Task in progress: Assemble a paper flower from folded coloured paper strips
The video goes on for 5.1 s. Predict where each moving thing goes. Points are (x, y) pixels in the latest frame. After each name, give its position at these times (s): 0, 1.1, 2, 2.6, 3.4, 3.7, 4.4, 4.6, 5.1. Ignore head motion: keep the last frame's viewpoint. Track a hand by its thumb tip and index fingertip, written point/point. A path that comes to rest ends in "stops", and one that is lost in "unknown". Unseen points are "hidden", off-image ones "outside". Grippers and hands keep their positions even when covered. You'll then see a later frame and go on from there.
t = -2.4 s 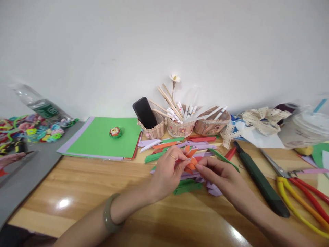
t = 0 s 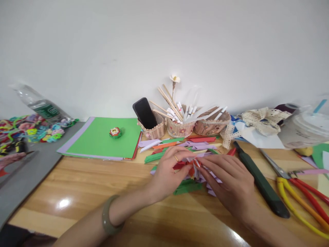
orange, lilac and yellow paper flower: (195, 170) (194, 182) (195, 191) (193, 185) (196, 183) (192, 165) (190, 162) (190, 161) (189, 156)
left hand: (191, 164)/(197, 156) (194, 174)/(192, 172) (201, 176)/(191, 169) (194, 170)/(192, 171) (192, 165)/(196, 164) (187, 160)/(190, 161) (186, 157)/(186, 159) (185, 156)/(184, 158) (182, 151)/(179, 152)
right hand: (200, 166)/(197, 163) (196, 171)/(199, 177) (197, 171)/(199, 173) (202, 172)/(199, 175) (205, 169)/(201, 173) (201, 163)/(198, 165) (196, 165)/(200, 175) (196, 165)/(202, 176) (199, 163)/(203, 173)

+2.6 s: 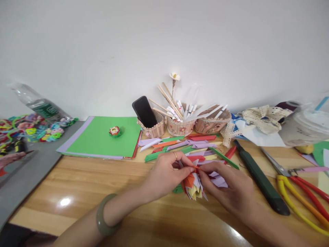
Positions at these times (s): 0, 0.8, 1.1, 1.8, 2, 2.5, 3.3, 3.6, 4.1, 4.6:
orange, lilac and yellow paper flower: (193, 183) (196, 181) (192, 163) (190, 160) (191, 160) (189, 154) (198, 173) (197, 171) (198, 170) (195, 194)
left hand: (195, 168)/(192, 170) (192, 164)/(196, 163) (187, 158)/(190, 159) (187, 156)/(186, 158) (185, 154)/(184, 157) (182, 150)/(180, 150) (195, 165)/(198, 159) (190, 163)/(197, 160) (195, 169)/(197, 166) (202, 180)/(193, 175)
right hand: (203, 170)/(199, 173) (206, 168)/(201, 172) (202, 161)/(198, 163) (196, 163)/(201, 174) (196, 163)/(202, 174) (199, 162)/(203, 171) (200, 166)/(196, 158) (202, 167)/(199, 163) (203, 166)/(203, 166) (195, 175)/(202, 180)

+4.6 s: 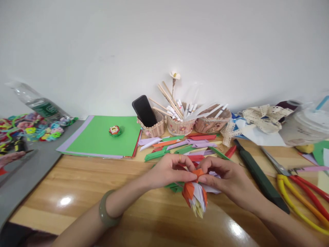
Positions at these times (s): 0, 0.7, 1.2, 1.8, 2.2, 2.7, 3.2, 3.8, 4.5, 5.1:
orange, lilac and yellow paper flower: (195, 193) (198, 189) (196, 182) (197, 180) (197, 164) (196, 163) (196, 166) (197, 169) (193, 164) (196, 165)
left hand: (203, 180)/(193, 174) (199, 175)/(194, 169) (196, 170)/(191, 164) (190, 158)/(192, 158) (191, 163)/(192, 165) (192, 165)/(195, 168) (189, 162)/(190, 166) (191, 164)/(190, 168) (188, 155)/(183, 153) (195, 174)/(194, 153)
right hand: (195, 175)/(202, 179) (199, 170)/(199, 173) (198, 169)/(198, 175) (202, 170)/(198, 169) (205, 163)/(203, 162) (198, 163)/(202, 175) (201, 162)/(204, 171) (203, 162)/(208, 173) (192, 179)/(188, 152) (190, 168)/(193, 160)

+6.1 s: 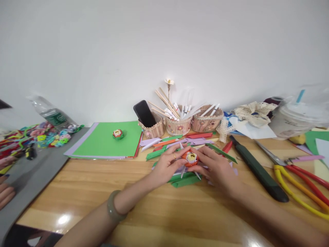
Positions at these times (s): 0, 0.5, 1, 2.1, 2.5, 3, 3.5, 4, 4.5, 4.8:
orange, lilac and yellow paper flower: (190, 158) (188, 156) (184, 160) (173, 160) (173, 168) (177, 174) (176, 174) (174, 180) stops
left hand: (187, 160)/(191, 147) (184, 159)/(188, 144) (179, 164)/(186, 146) (169, 151)/(169, 132) (172, 156)/(176, 151) (175, 165)/(179, 162) (173, 166)/(175, 164) (174, 168)/(169, 165) (175, 167)/(168, 164) (172, 167)/(166, 164)
right hand: (190, 167)/(186, 151) (187, 164)/(186, 147) (181, 168)/(181, 147) (184, 172)/(179, 150) (172, 154)/(169, 154) (174, 159)/(173, 160) (174, 161)/(177, 162) (172, 164)/(176, 167) (172, 164)/(176, 169) (173, 165)/(173, 169)

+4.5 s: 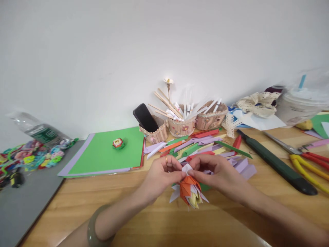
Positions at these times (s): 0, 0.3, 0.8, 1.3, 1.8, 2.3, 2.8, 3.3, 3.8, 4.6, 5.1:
orange, lilac and yellow paper flower: (190, 188) (189, 188) (190, 181) (183, 166) (181, 170) (181, 172) (182, 169) (195, 179) (194, 179) (189, 171) (190, 173)
left hand: (190, 174)/(181, 171) (186, 174)/(179, 172) (189, 175)/(188, 160) (186, 172)/(181, 144) unknown
right hand: (186, 171)/(191, 177) (187, 172)/(188, 177) (197, 168)/(194, 174) (191, 161)/(194, 173) (186, 171)/(194, 183) (186, 171)/(196, 182) (192, 166)/(205, 179) (194, 162)/(190, 167) (197, 157)/(188, 153) (191, 162)/(189, 159) (193, 166)/(186, 162)

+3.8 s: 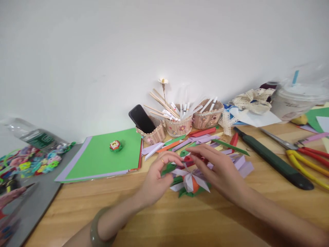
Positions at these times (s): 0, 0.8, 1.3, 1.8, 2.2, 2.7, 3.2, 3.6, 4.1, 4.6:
orange, lilac and yellow paper flower: (191, 179) (185, 171) (187, 173) (190, 191) (188, 193) (187, 191) (186, 189) (188, 183) (180, 168) (181, 169)
left hand: (177, 174)/(184, 168) (188, 177)/(183, 161) (181, 165)/(187, 162) (186, 174)/(182, 175) (187, 177)/(179, 173) (188, 177)/(179, 174) (182, 175)/(178, 175) (186, 180)/(188, 158) (185, 176)/(185, 151) (187, 175)/(187, 160)
right hand: (194, 157)/(184, 153) (188, 162)/(185, 159) (189, 166)/(182, 162) (187, 172)/(192, 176) (184, 177)/(192, 179) (185, 175)/(193, 179) (190, 174)/(189, 180) (194, 167)/(191, 173) (187, 163)/(191, 175) (185, 163)/(196, 177)

